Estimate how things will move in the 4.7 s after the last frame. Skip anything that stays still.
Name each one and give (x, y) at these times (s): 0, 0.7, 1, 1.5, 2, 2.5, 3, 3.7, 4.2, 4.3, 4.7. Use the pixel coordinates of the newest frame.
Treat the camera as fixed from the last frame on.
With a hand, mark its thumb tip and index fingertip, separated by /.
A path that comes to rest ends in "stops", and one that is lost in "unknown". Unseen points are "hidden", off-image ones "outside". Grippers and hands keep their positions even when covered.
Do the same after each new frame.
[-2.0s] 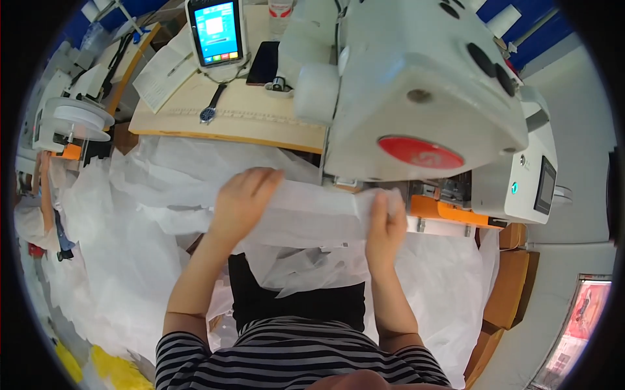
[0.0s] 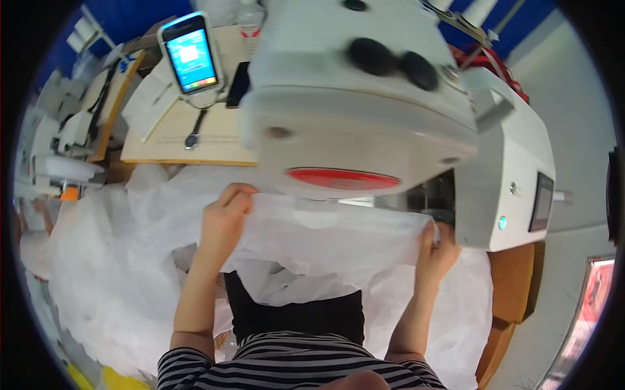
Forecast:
sheer white fabric piece: (317, 242) (316, 252) (264, 261) (281, 256) (340, 245) (236, 278) (220, 271) (275, 262) (327, 246) (271, 255) (258, 228)
left hand: (244, 208)/(247, 207) (246, 208)/(250, 199) (196, 216)/(202, 201) (183, 213)/(189, 200) (257, 208)/(268, 202) (257, 201)/(254, 195) (217, 213)/(217, 207) (189, 213)/(197, 199) (254, 203)/(256, 199) (253, 204)/(253, 196) (107, 235)/(96, 229)
right hand: (429, 227)/(432, 226) outside/(203, 375) (367, 238)/(373, 232) (361, 224)/(377, 212) (426, 222)/(433, 217) (413, 207)/(423, 203) (401, 194)/(405, 195) (361, 229)/(375, 222) (422, 224)/(429, 223) (426, 225)/(434, 222) (432, 201)/(441, 213)

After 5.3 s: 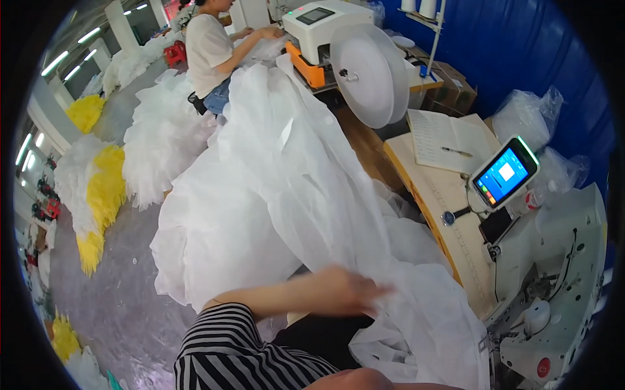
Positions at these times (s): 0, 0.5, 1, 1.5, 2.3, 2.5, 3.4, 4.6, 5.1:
sheer white fabric piece: (430, 331) (415, 331) outside stops
sheer white fabric piece: (308, 180) (298, 182) (345, 249) (377, 265) (439, 344) (432, 339) (447, 338) (454, 372) (424, 344)
left hand: (362, 278)/(378, 261) (226, 216)/(234, 204) (390, 377)/(381, 385) (361, 306)/(360, 301) (421, 350)/(432, 341) (421, 380)/(428, 373) (451, 296)/(456, 299) (457, 320)/(467, 325) (458, 319)/(467, 317)
right hand: outside (422, 388)/(432, 389) outside (377, 320)/(383, 314) outside/(439, 384) (455, 373)/(461, 374) outside/(531, 384) outside outside

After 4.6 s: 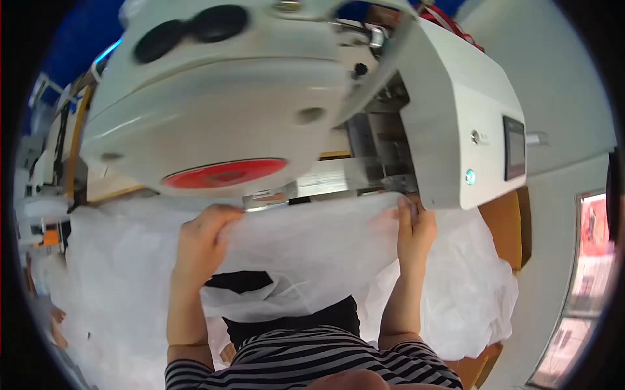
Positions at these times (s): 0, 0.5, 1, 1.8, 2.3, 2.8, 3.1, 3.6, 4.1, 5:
sheer white fabric piece: (298, 249) (264, 247) (219, 242) (240, 248) (280, 241) (249, 253) (240, 242) (222, 244) (277, 261) (258, 237)
left hand: (216, 228)/(226, 220) (232, 212)/(235, 200) (198, 228)/(199, 223) (151, 234)/(154, 229) (210, 221)/(213, 221) (226, 262)/(228, 244) (196, 211)/(191, 197) (145, 245)/(144, 225) (185, 240)/(197, 220) (203, 222)/(200, 211)
right hand: (401, 203)/(403, 202) (407, 192)/(419, 184) (366, 171)/(371, 173) (335, 221)/(342, 212) (400, 206)/(411, 201) (355, 184)/(376, 192) (362, 175)/(378, 176) (311, 205)/(324, 192) (383, 229)/(380, 229) (404, 178)/(413, 181)

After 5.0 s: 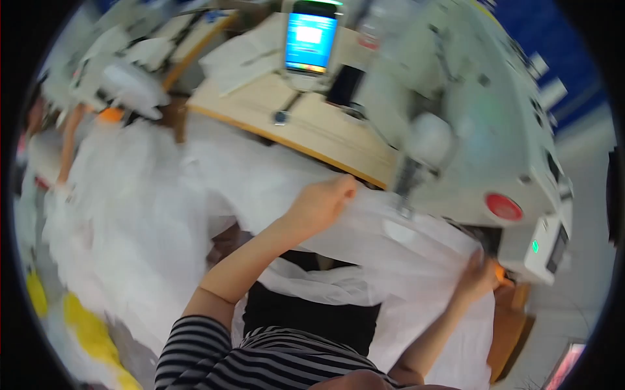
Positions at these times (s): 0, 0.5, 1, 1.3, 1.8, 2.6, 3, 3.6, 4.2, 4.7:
sheer white fabric piece: (356, 239) (327, 198) (409, 238) (389, 241) (437, 330) stops
sheer white fabric piece: hidden (146, 206) (184, 197) (205, 207) (235, 235) (315, 241) (354, 242) (350, 242) (341, 239) (379, 239)
left hand: (337, 200)/(345, 190) (110, 213)/(108, 209) (191, 219)/(171, 212) (158, 240)/(159, 231) (254, 265)/(269, 254) (301, 311)/(302, 288) (361, 271)/(353, 265) (322, 212)/(331, 206) (260, 175)/(272, 168) (302, 173)/(322, 162)
right hand: (483, 253)/(486, 260) (464, 231)/(474, 231) (491, 269)/(498, 270) (411, 280)/(415, 274) (393, 294)/(395, 281) (351, 297)/(331, 299) (424, 254)/(431, 241) (436, 238)/(439, 233) (443, 238)/(446, 237) (442, 252)/(448, 248)

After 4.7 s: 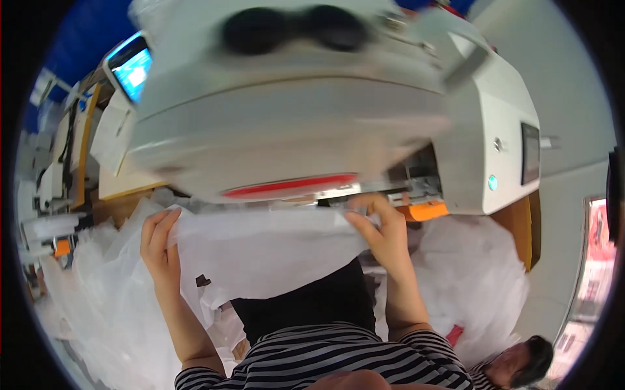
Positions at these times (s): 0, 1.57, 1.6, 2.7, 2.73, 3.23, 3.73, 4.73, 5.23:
sheer white fabric piece: (264, 249) (235, 262) (238, 257) (277, 246) (276, 249) (231, 266) (232, 269) (261, 252) (245, 230)
left hand: (169, 233)/(174, 215) (141, 230)/(139, 220) (139, 233)/(138, 222) (220, 219)/(222, 220) (222, 218)/(224, 219) (197, 230)/(192, 226) (171, 260)/(171, 245) (208, 219)/(211, 212) (101, 359)/(96, 371)
right hand: (355, 213)/(361, 203) (352, 201)/(357, 194) (354, 204)/(358, 196) (418, 190)/(424, 190) (417, 186)/(423, 187) (372, 193)/(382, 194) (360, 194)/(369, 187) (415, 193)/(421, 198) (407, 168)/(415, 170)

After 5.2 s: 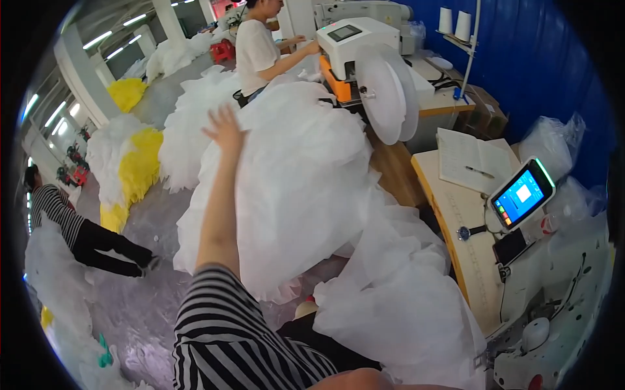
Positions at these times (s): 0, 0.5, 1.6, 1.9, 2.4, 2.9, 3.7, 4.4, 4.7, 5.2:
sheer white fabric piece: (405, 307) (411, 301) outside hidden hidden hidden hidden hidden hidden hidden
sheer white fabric piece: (298, 166) (319, 155) (383, 265) (395, 309) (405, 316) (429, 346) (425, 355) (444, 342) (437, 379) (447, 383)
left hand: (243, 121)/(228, 106) (300, 154)/(277, 136) (356, 233)/(364, 223) (406, 258)/(420, 254) (361, 320)/(371, 314) (457, 332)/(461, 331) (454, 320)/(462, 320) (444, 257)/(460, 259) (455, 324)/(463, 330) (454, 323)/(456, 327)
right hand: outside outside (389, 382)/(406, 372) outside (397, 338)/(402, 333) (466, 381)/(471, 382) outside (475, 382)/(487, 383) outside outside

